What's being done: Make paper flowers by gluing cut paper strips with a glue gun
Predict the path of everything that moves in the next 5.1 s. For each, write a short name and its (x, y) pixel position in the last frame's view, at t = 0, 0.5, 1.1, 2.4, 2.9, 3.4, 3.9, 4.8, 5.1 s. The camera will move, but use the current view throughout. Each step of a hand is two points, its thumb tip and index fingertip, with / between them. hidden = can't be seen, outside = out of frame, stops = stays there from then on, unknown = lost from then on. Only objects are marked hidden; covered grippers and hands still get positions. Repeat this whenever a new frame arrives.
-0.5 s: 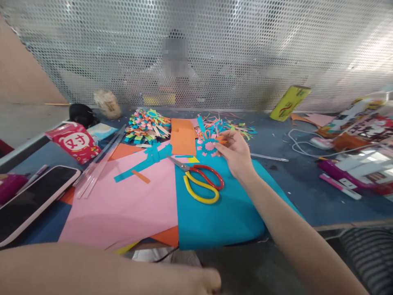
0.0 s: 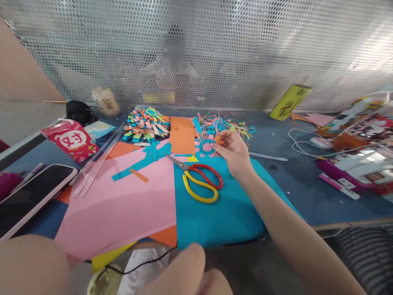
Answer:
pink, blue and orange paper flower: (208, 146) (205, 149) (193, 161) (180, 151) (177, 152) stops
yellow hot glue gun: hidden hidden (240, 156) (223, 136) (214, 141) (215, 141) (216, 141) (215, 142) (213, 144)
right hand: (210, 145)/(220, 136) (207, 148)/(217, 138) (203, 159)/(204, 147) (217, 147)/(232, 144) (215, 153)/(220, 141) (216, 152)/(221, 140) (220, 151)/(221, 142) (221, 151)/(221, 149) (221, 151)/(219, 151)

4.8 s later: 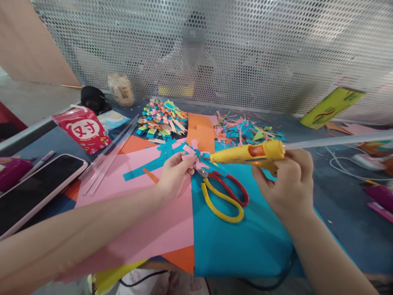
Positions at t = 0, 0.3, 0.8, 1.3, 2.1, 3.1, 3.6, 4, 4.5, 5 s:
pink, blue and orange paper flower: (198, 157) (197, 156) (198, 157) (199, 157) (200, 158) (207, 162) (214, 167) (215, 168) (215, 168) (218, 171)
yellow hot glue gun: (253, 153) (250, 155) (250, 156) (250, 156) (270, 147) (260, 162) stops
left hand: (200, 155)/(191, 162) (200, 153)/(189, 162) (201, 156)/(192, 164) (203, 156)/(190, 161) (204, 156)/(193, 162) (207, 161)/(201, 165) (216, 167)/(207, 168) (217, 170)/(205, 167) (217, 170)/(205, 169) (215, 175)/(207, 174)
right hand: (255, 163)/(259, 162) (256, 164)/(256, 164) (254, 163)/(255, 164) (256, 163)/(252, 163) (256, 159)/(272, 158) (222, 192)/(234, 194) (222, 196)/(236, 200) (223, 195)/(234, 197) (224, 186)/(230, 189) (227, 182)/(231, 181)

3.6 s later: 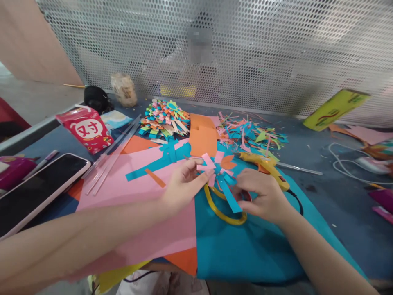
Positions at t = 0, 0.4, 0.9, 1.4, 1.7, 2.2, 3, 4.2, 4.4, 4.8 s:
pink, blue and orange paper flower: (217, 169) (219, 170) (218, 170) (222, 173) (223, 175) (222, 175) (223, 175) (208, 162) (210, 163) (215, 167)
left hand: (220, 169)/(210, 170) (222, 172)/(208, 169) (222, 172)/(209, 171) (219, 177)/(211, 175) (219, 180)/(214, 174) (217, 179)/(212, 174) (218, 179)/(213, 177) (211, 160)/(201, 167) (215, 164)/(203, 167) (219, 170)/(206, 171)
right hand: (226, 198)/(239, 202) (227, 197)/(238, 199) (227, 188)/(234, 191) (230, 184)/(235, 183) (233, 182)/(238, 186) (236, 180)/(238, 188) (233, 181)/(236, 185) (231, 188)/(229, 195) (226, 194)/(230, 200) (226, 194)/(232, 205)

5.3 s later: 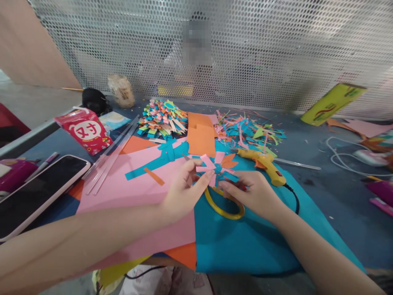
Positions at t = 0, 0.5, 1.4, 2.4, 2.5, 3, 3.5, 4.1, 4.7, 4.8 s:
pink, blue and orange paper flower: (217, 168) (216, 166) (222, 169) (219, 174) (219, 174) (221, 174) (239, 206) (239, 206) (236, 195) (227, 180)
left hand: (219, 171)/(210, 170) (218, 168)/(207, 170) (206, 151)/(206, 155) (209, 166)/(213, 159) (209, 165)/(212, 159) (214, 177)/(220, 155) unknown
right hand: (217, 181)/(224, 194) (220, 182)/(233, 196) (227, 174)/(231, 174) (223, 177)/(228, 178) (223, 177)/(228, 178) (231, 174)/(232, 177) (269, 209)/(247, 210) (262, 213)/(240, 212) (251, 194)/(239, 193) (244, 185)/(239, 187)

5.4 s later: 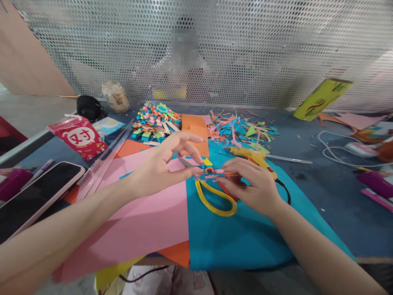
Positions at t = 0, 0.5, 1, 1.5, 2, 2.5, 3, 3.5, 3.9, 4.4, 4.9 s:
pink, blue and orange paper flower: (209, 173) (209, 174) (208, 173) (208, 173) (208, 173) (208, 172) (213, 165) (212, 164) (224, 150) (225, 152) (224, 154)
left hand: (199, 167)/(203, 143) (198, 169)/(203, 148) (200, 168)/(201, 146) (199, 169)/(199, 146) (198, 168)/(202, 144) (196, 165)/(199, 147) (200, 161)/(195, 151) (214, 180)/(204, 161) (240, 262)/(244, 227) (237, 225)/(213, 211) (227, 182)/(221, 180)
right hand: (219, 176)/(223, 178) (216, 180)/(221, 181) (216, 177)/(221, 179) (217, 176)/(222, 178) (215, 177)/(218, 178) (214, 176)/(219, 177) (218, 170)/(222, 169) (216, 171)/(223, 171) (226, 156)/(237, 161) (226, 159)/(239, 163) (224, 163)/(232, 163)

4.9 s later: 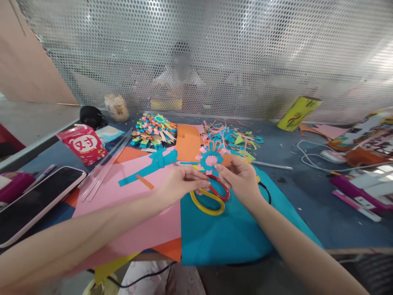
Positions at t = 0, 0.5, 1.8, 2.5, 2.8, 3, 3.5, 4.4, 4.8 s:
pink, blue and orange paper flower: (212, 159) (225, 146) (217, 153) (202, 181) (202, 182) (203, 183) (201, 184) (197, 175) (197, 176)
right hand: (211, 166)/(219, 166) (227, 151)/(235, 158) (221, 154)/(222, 161) (215, 190)/(202, 189) (214, 190)/(203, 193) (213, 191)/(207, 192) (213, 192)/(208, 190) (202, 179)/(205, 176) (204, 179)/(205, 177)

